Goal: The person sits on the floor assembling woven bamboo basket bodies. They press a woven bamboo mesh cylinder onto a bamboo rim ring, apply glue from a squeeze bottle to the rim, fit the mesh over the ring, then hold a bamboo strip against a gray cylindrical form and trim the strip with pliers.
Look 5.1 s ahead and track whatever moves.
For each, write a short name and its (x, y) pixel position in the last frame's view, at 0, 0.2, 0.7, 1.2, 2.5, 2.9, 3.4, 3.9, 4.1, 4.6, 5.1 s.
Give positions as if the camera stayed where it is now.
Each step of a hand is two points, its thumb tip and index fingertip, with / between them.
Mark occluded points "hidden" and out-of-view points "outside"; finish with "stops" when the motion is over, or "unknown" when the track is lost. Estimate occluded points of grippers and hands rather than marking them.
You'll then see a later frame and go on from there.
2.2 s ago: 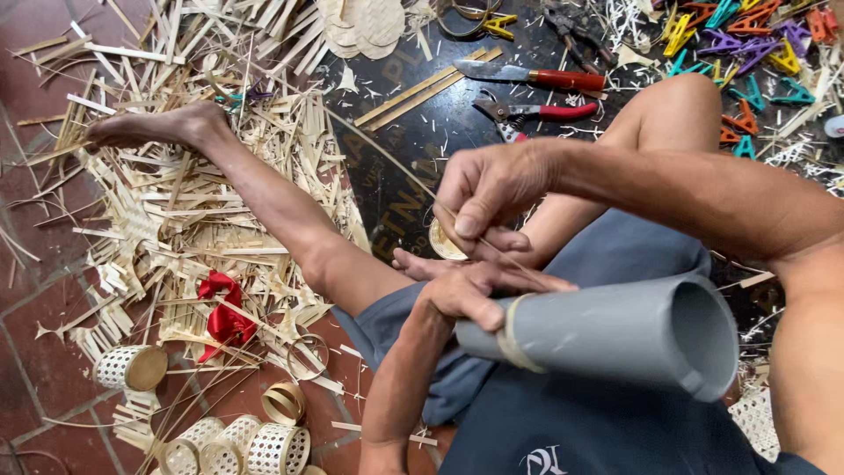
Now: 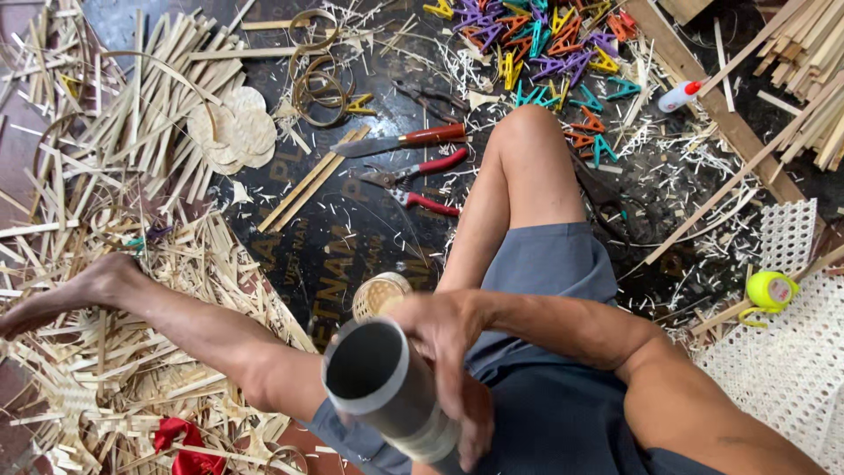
wide gray pipe: (393, 393) (389, 438) (312, 379) (274, 423) outside outside stops
narrow gray pipe: hidden hidden hidden hidden (306, 447) (306, 447) (324, 409) (280, 321) (282, 304) (343, 344) (362, 399)
long thin bamboo strip: (429, 433) (393, 407) (309, 346) (286, 424) (336, 171) (381, 214) (385, 208) (369, 238) (373, 235) (369, 311) (392, 329)
left hand: outside outside (190, 409)/(207, 357) (263, 466)/(278, 407) (351, 466)/outside (374, 321)/(361, 313) (341, 405)/(318, 418) (313, 354)/(291, 316) (308, 350)/(315, 290) (325, 365)/(382, 321) (369, 366)/(401, 347)
right hand: (449, 408)/(358, 353) (402, 406)/(353, 406) (330, 338)/(301, 314) (314, 399)/(292, 393) (335, 177)/(334, 148) (374, 236)/(369, 231) (375, 230)/(381, 223) (368, 248)/(369, 242) (376, 243)/(375, 236) (355, 295)/(357, 293) (354, 396)/(354, 380)

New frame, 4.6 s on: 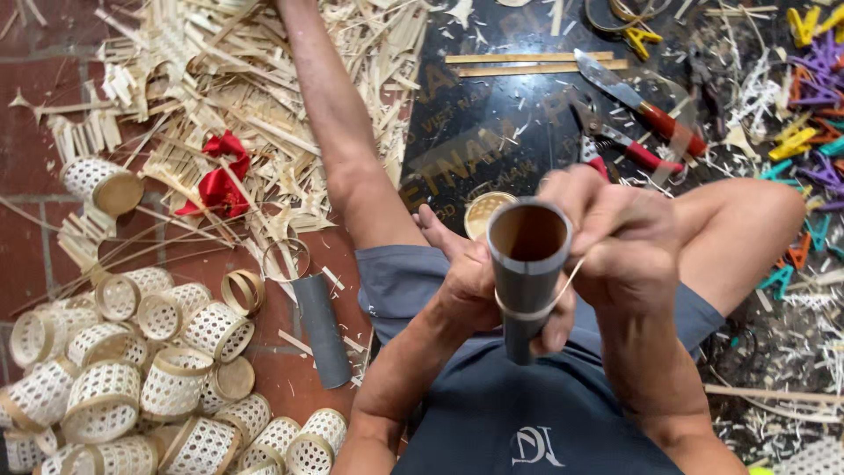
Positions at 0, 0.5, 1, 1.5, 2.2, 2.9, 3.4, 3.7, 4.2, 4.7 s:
narrow gray pipe: (527, 277) (443, 306) (334, 289) (340, 276) stops
long thin bamboo strip: (574, 274) (551, 295) (827, 316) (683, 321) hidden hidden (550, 294) (548, 298) (541, 273) (545, 264)
small woven bamboo basket: (488, 212) (488, 212) (488, 212) (488, 212) (488, 212) (517, 262) (510, 281) (514, 284) (525, 271) (538, 285)
left hand: (485, 273)/(552, 282) (470, 288)/(495, 294) (321, 243)/(313, 249) (543, 332)/(546, 306) (485, 233)/(480, 216) (485, 245)/(491, 235) (507, 314)/(495, 294) (521, 329)/(503, 303) (514, 297)/(506, 272) (519, 283)/(516, 266)
right hand: (592, 258)/(590, 255) (560, 349)/(562, 333) (668, 271)/(690, 265) (599, 316)/(597, 314) (687, 338)/(658, 317) (587, 262)/(578, 252) (580, 298)/(570, 287) (574, 302)/(563, 292) (555, 262)/(553, 254) (570, 268)/(566, 261)

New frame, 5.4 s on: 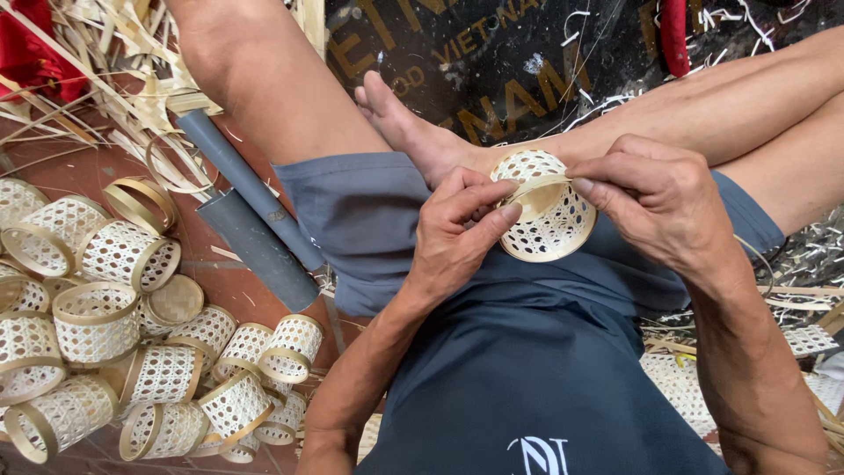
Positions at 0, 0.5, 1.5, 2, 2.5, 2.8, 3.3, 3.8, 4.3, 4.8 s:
long thin bamboo strip: (551, 181) (544, 185) (519, 109) (507, 75) (520, 84) (500, 91) (500, 88) (501, 85) (495, 86) (481, 89)
small woven bamboo basket: (541, 206) (538, 209) (514, 119) (522, 112) (520, 127) (503, 130) (495, 127) stops
left hand: (516, 211)/(516, 185) (519, 199)/(523, 183) (476, 99)/(481, 85) (485, 100)/(485, 93) (498, 93)/(501, 82) (476, 112)/(479, 97) (473, 99)/(467, 92) (477, 89)/(469, 81) (478, 95)/(472, 86) (470, 99)/(468, 94)
right hand: (583, 185)/(580, 172) (565, 193)/(563, 178) (519, 90)/(522, 72) (532, 65)/(528, 62) (541, 87)/(531, 80) (521, 86)/(523, 78) (518, 85)/(513, 75) (514, 87)/(509, 79) (511, 90)/(505, 81) (496, 85)/(499, 79)

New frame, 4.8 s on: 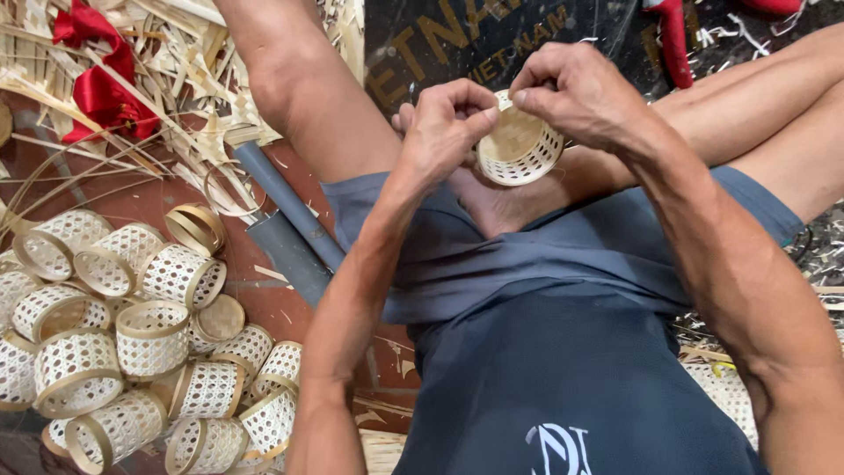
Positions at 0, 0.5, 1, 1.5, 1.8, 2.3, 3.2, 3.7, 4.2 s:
long thin bamboo strip: (505, 104) (508, 109) (508, 109) (508, 108) (508, 108) (534, 110) (538, 124) (565, 124) (548, 125)
small woven bamboo basket: (518, 139) (518, 146) (499, 157) (503, 159) (516, 146) (528, 147) (545, 151) stops
left hand: (495, 114)/(493, 110) (498, 116)/(494, 117) (466, 129)/(467, 129) (479, 130)/(478, 124) (489, 123)/(484, 118) (500, 128)/(496, 127) (508, 157)/(512, 133) (532, 135)/(537, 116) (512, 151)/(516, 133)
right hand: (519, 99)/(521, 95) (524, 107)/(527, 102) (478, 122)/(481, 114) (490, 118)/(490, 112) (530, 105)/(529, 102) (553, 93)/(547, 92) (560, 112)/(566, 105) (597, 118)/(590, 110) (573, 105)/(569, 97)

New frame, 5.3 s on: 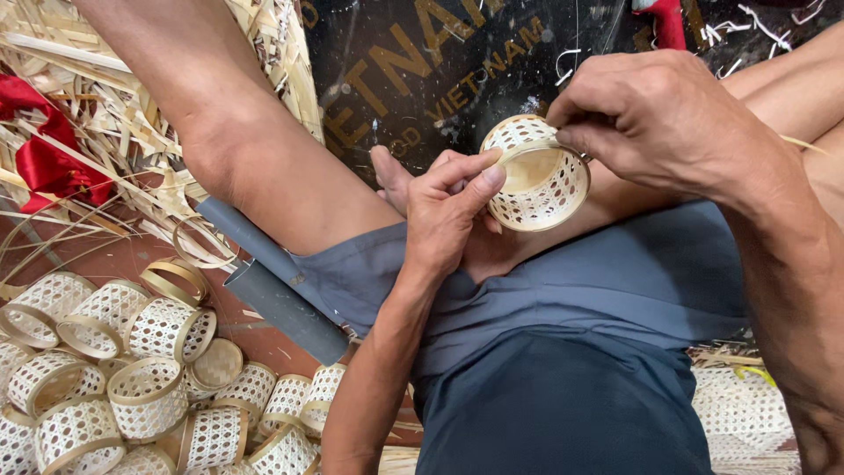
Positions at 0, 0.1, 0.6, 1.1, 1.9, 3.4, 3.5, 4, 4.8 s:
small woven bamboo basket: (534, 173) (534, 173) (528, 172) (534, 170) (535, 169) (530, 164) (528, 167) (533, 159) (527, 153)
left hand: (497, 172)/(503, 152) (497, 171)/(504, 152) (502, 164)/(503, 153) (509, 154)/(507, 144) (506, 148)/(508, 128) (502, 179)/(488, 143) (500, 179)/(486, 143) (472, 185)/(472, 150) (484, 169)/(486, 141)
right hand: (564, 137)/(560, 119) (562, 142)/(559, 126) (542, 148)/(559, 145) (597, 154)/(593, 142) (706, 119)/(704, 112) (531, 142)/(541, 130) (527, 141)/(543, 135) (611, 144)/(601, 137) (570, 151)/(577, 150)

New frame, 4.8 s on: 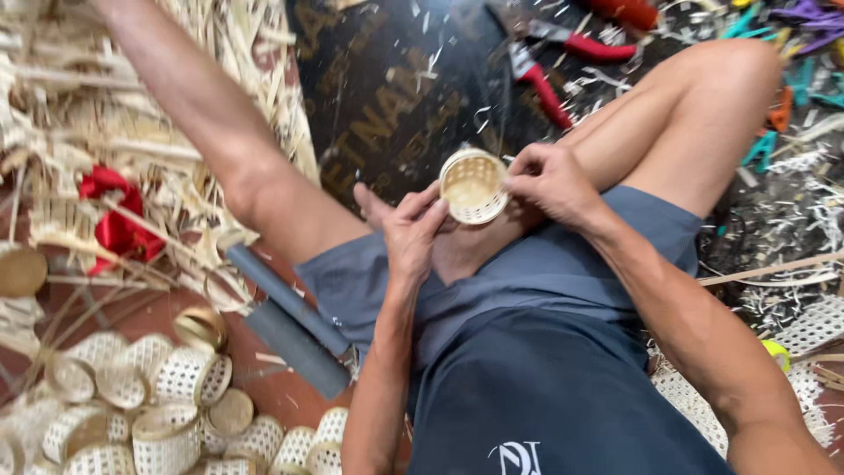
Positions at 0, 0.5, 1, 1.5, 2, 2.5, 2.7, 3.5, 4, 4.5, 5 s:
small woven bamboo basket: (475, 186) (478, 215) (447, 216) (471, 209) (517, 264) (512, 283) (514, 286) (483, 265) (477, 261) stops
glue bottle with red cap: hidden outside outside outside (672, 190) (586, 202) (592, 211) (698, 211) (665, 218) (660, 216) (668, 219)
left hand: (444, 201)/(444, 182) (474, 258)/(444, 174) (463, 268)/(439, 197) (485, 267)/(465, 189) (444, 327)/(512, 207) (467, 345)/(495, 217) (472, 347)/(496, 221) (483, 312)/(433, 214) (484, 294)/(420, 212) (489, 291)/(420, 206) (489, 287)/(424, 204)
right hand: (506, 180)/(511, 179) (510, 191)/(503, 183) (813, 190)/(838, 193) (830, 138)/outside (666, 217)/(695, 154) (609, 235)/(604, 159) (621, 247)/(599, 164) (687, 243)/(689, 171) (650, 248)/(664, 178) (644, 244)/(667, 169) (660, 245)/(662, 174)

